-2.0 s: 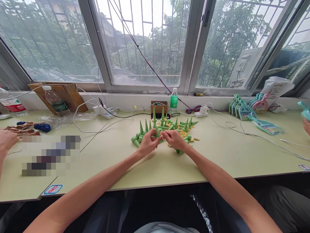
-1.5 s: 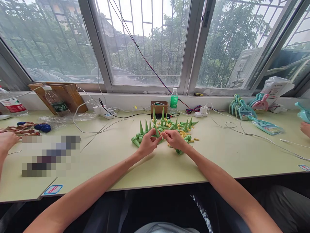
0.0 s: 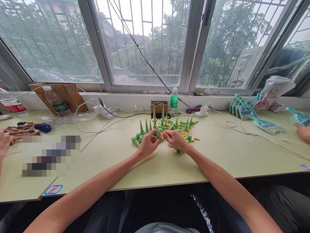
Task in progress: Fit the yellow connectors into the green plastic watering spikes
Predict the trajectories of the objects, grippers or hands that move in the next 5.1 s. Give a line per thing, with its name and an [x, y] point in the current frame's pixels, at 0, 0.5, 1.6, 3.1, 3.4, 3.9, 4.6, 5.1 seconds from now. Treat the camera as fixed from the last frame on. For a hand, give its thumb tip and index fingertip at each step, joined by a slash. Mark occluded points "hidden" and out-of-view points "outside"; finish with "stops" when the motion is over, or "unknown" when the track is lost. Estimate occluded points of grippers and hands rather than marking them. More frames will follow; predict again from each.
left hand: [163, 138]/[160, 137] [163, 138]/[161, 137] [162, 138]/[162, 136] [162, 139]/[163, 133] [162, 140]/[162, 133] [162, 139]/[161, 133] [161, 133]/[159, 133] [159, 132]/[158, 133]

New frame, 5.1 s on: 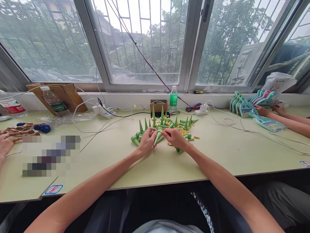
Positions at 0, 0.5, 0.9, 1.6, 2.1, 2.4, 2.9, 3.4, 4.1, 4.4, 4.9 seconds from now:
green plastic watering spike: [158, 137] [158, 138] [159, 138] [160, 140] [161, 141] [161, 139] [160, 139] [161, 140] [163, 142] stops
left hand: [158, 131]/[157, 132] [159, 131]/[158, 134] [159, 131]/[157, 134] [161, 133]/[158, 134] [161, 134]/[159, 135] [160, 132]/[158, 134] [160, 130]/[158, 133] [161, 130]/[159, 133] [163, 133]/[161, 135] stops

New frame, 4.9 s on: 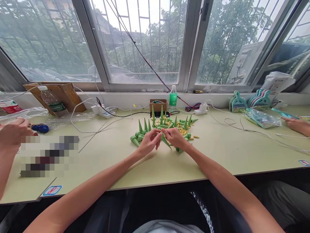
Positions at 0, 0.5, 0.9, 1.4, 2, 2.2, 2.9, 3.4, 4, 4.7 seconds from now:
green plastic watering spike: [165, 140] [164, 137] [162, 134] stops
left hand: [163, 134]/[163, 135] [163, 136]/[162, 133] [162, 134]/[161, 133] [164, 137]/[162, 134] [160, 131]/[159, 143] [161, 131]/[160, 142] [162, 134]/[161, 139] [163, 136]/[159, 138] [164, 136]/[159, 138] [165, 138]/[160, 141]

